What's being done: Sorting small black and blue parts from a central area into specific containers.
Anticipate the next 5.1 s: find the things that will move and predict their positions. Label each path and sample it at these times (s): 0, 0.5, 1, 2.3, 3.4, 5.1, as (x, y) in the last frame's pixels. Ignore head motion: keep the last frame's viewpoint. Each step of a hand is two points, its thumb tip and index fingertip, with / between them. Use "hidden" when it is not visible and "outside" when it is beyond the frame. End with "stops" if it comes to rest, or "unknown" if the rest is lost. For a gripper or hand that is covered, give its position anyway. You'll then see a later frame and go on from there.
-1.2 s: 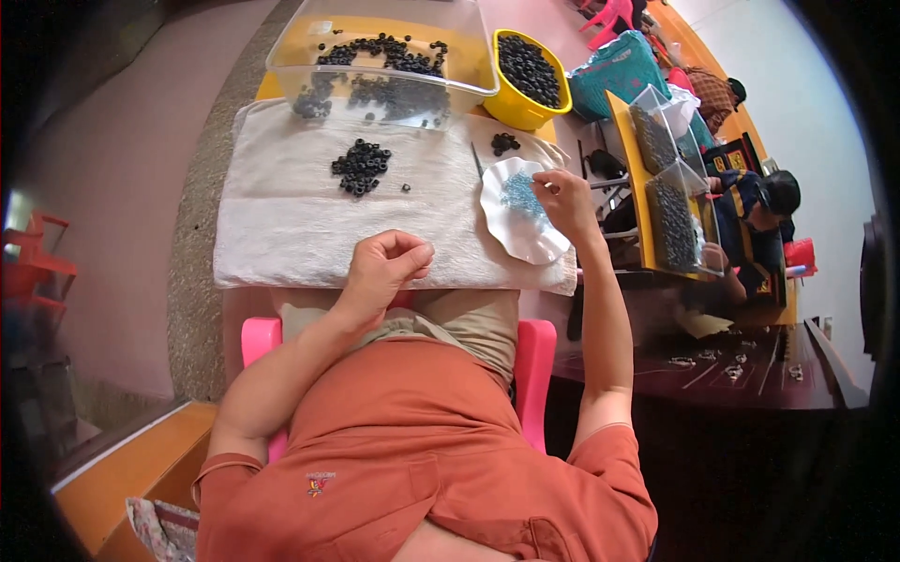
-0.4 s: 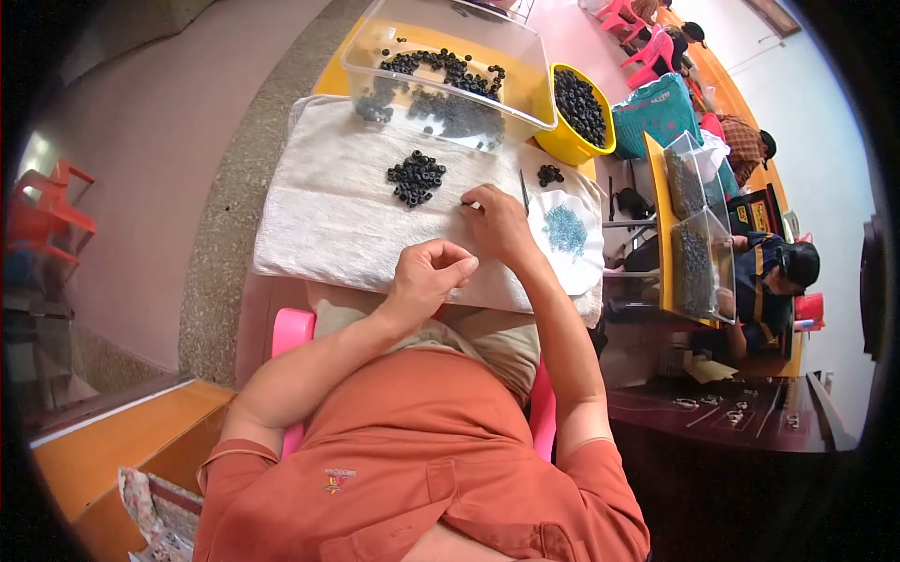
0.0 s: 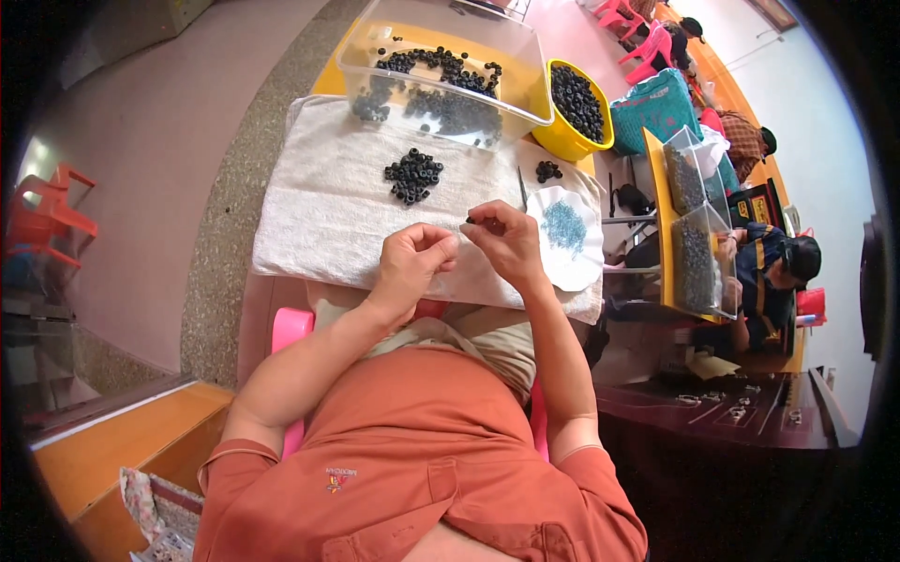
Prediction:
small black ring-shaped part: (471, 221) (468, 202) hidden (449, 195) stops
small black ring-shaped part: hidden hidden (436, 179) (469, 252) (562, 257) hidden
right hand: (468, 228)/(472, 217) (459, 205)/(460, 193) (439, 188)/(439, 175) (459, 259)/(461, 240) (552, 257)/(556, 248) (566, 265)/(563, 260)

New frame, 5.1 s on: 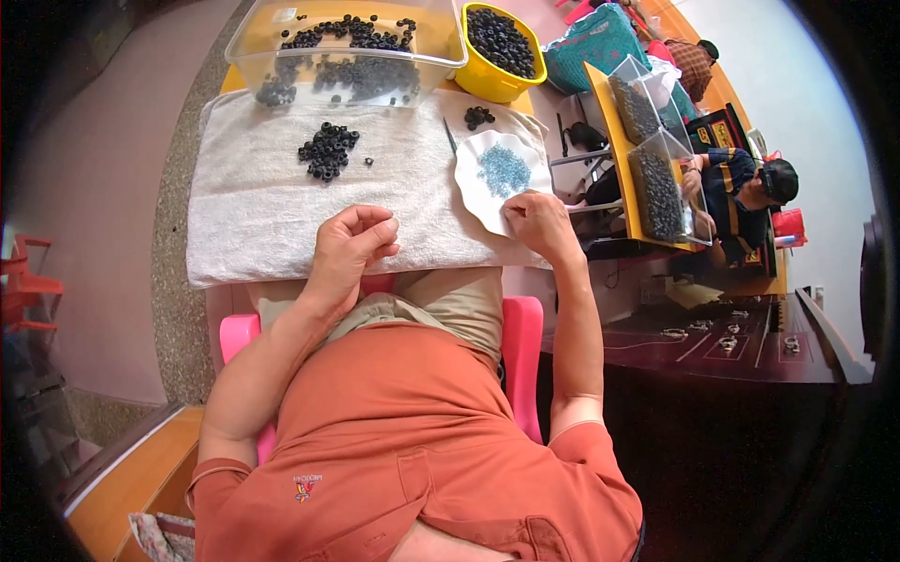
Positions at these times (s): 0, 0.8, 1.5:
left hand: (391, 223)/(390, 217) (397, 226)/(395, 220) (406, 234)/(412, 230)
right hand: (513, 210)/(511, 206) (472, 216)/(472, 210) (422, 240)/(421, 233)

